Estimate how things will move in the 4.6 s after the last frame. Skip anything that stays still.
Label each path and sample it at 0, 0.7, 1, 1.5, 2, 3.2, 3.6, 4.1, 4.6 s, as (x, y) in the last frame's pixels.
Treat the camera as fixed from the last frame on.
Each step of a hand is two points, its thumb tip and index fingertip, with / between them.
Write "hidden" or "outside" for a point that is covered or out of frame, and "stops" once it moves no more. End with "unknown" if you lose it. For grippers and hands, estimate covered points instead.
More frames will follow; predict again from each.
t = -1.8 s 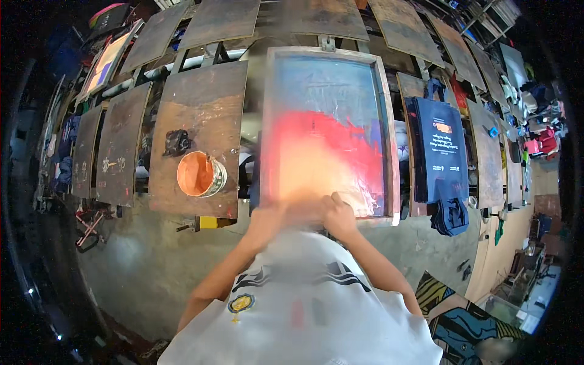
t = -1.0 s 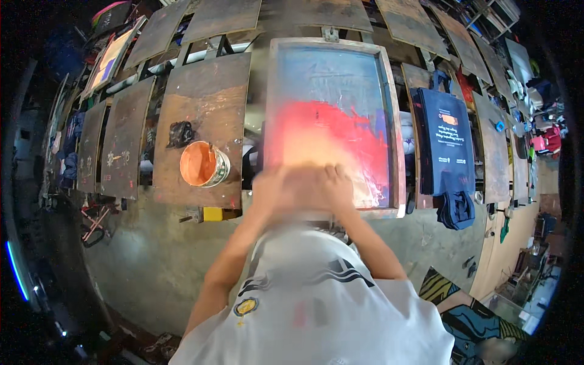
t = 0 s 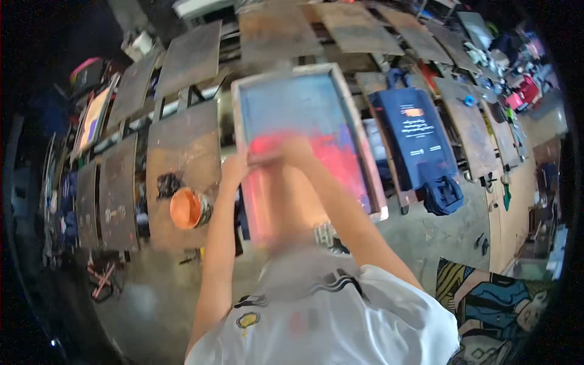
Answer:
wooden squeegee: (266, 159) (290, 239) (260, 186) (290, 223) (276, 197) (278, 210) (279, 220) (272, 187) (301, 222)
left hand: (254, 163)/(248, 151) (257, 243)/(254, 235) (244, 200)/(239, 193) (272, 238)/(271, 229) (256, 205)/(259, 198) (259, 208)/(262, 202) (261, 217)/(262, 210) (257, 194)/(257, 184) (288, 233)/(284, 223)
right hand: (286, 156)/(287, 154) (295, 228)/(295, 221) (275, 176)/(277, 174) (305, 218)/(305, 214) (297, 193)/(296, 190) (296, 213)/(296, 207) (299, 215)/(300, 211) (291, 182)/(289, 179) (321, 218)/(322, 212)

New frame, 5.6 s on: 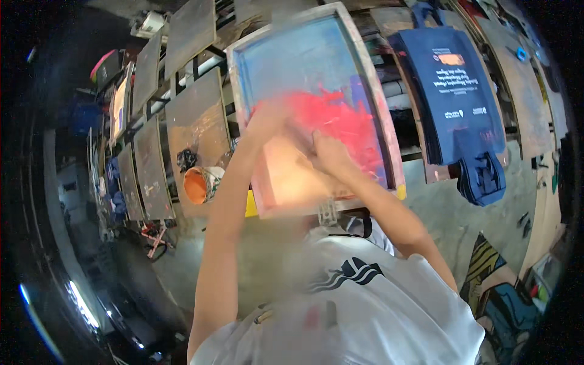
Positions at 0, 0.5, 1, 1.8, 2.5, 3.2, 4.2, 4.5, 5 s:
wooden squeegee: (299, 140) (278, 162) (355, 159) (282, 167) (327, 162) (288, 205) (297, 203) (292, 199) (287, 150)
left hand: (290, 129)/(291, 115) (276, 173)/(262, 160) (349, 150)/(361, 137) (288, 164)/(279, 149) (331, 142)/(338, 129) (300, 202)/(291, 187) (284, 203)/(281, 191) (290, 200)/(285, 190) (285, 171)/(259, 157)
right hand: (314, 153)/(320, 139) (305, 156)/(293, 150) (367, 185)/(379, 172) (312, 166)/(313, 147) (349, 175)/(358, 162) (331, 194)/(328, 181) (319, 191)/(315, 185) (323, 189)/(320, 186) (321, 155)/(321, 147)

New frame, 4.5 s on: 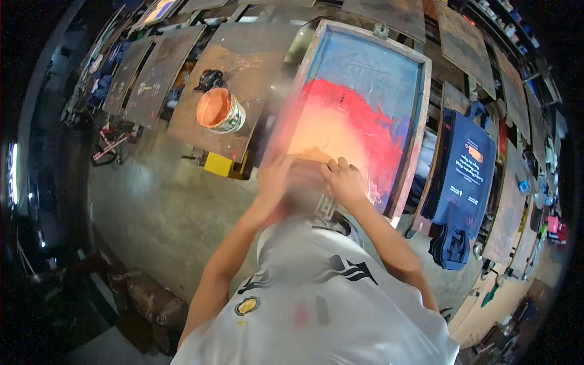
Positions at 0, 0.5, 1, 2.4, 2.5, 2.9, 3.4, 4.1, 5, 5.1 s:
wooden squeegee: (307, 171) (323, 125) (283, 127) (295, 130) stops
left hand: (291, 175)/(294, 162) (300, 146)/(287, 119) (282, 174)/(285, 160) (272, 155)/(272, 154) (268, 151)/(269, 154) (267, 150)/(265, 153) (260, 149)/(265, 155) (259, 148)/(266, 152) (256, 147)/(263, 149) (256, 145)/(269, 151)
right hand: (329, 179)/(329, 175) (341, 151)/(346, 144) (289, 129)/(298, 121) (388, 206)/(407, 196) (389, 203)/(407, 191) (389, 199)/(408, 185) (387, 204)/(406, 190) (392, 204)/(410, 189) (395, 204)/(416, 187) (397, 203)/(417, 187)

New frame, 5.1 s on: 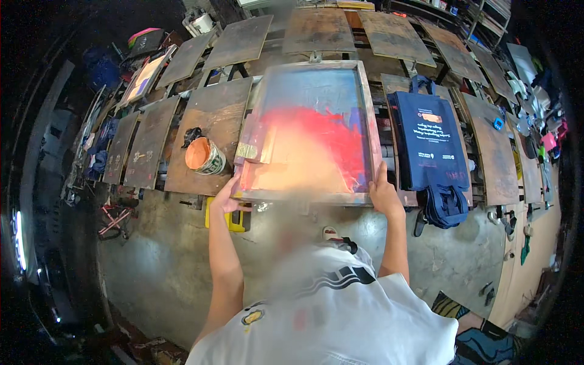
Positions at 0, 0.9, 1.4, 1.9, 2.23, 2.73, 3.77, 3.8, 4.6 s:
wooden screen printing frame: (308, 130) (313, 130) (311, 129) (316, 129) (314, 123) (288, 114) (155, 270) (154, 269) (121, 246)
left hand: (237, 173)/(251, 179) (237, 185)/(245, 194) (242, 179)/(253, 188) (245, 169)/(255, 180) (245, 167)/(252, 175) (219, 201)/(233, 209) (189, 328)/(202, 328) (190, 328)/(203, 327) (154, 300)/(165, 299)
right hand: (374, 184)/(388, 162) (376, 190)/(389, 167) (373, 190)/(389, 171) (373, 174)/(384, 183) (371, 174)/(381, 181) (372, 174)/(382, 171) (194, 249)/(204, 241) (192, 248)/(201, 240) (145, 214)/(150, 208)

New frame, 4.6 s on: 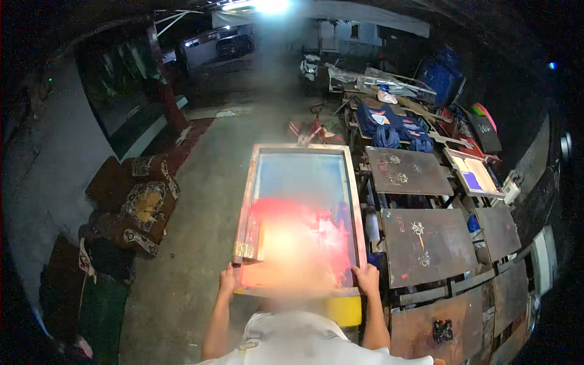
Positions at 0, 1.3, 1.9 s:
wooden screen printing frame: (299, 217) (393, 173) (410, 200)
left hand: (229, 263)/(234, 277) (331, 162)/(326, 174) (371, 168)/(361, 176)
right hand: (354, 268)/(360, 270) (395, 227)/(397, 237) (391, 245)/(388, 257)

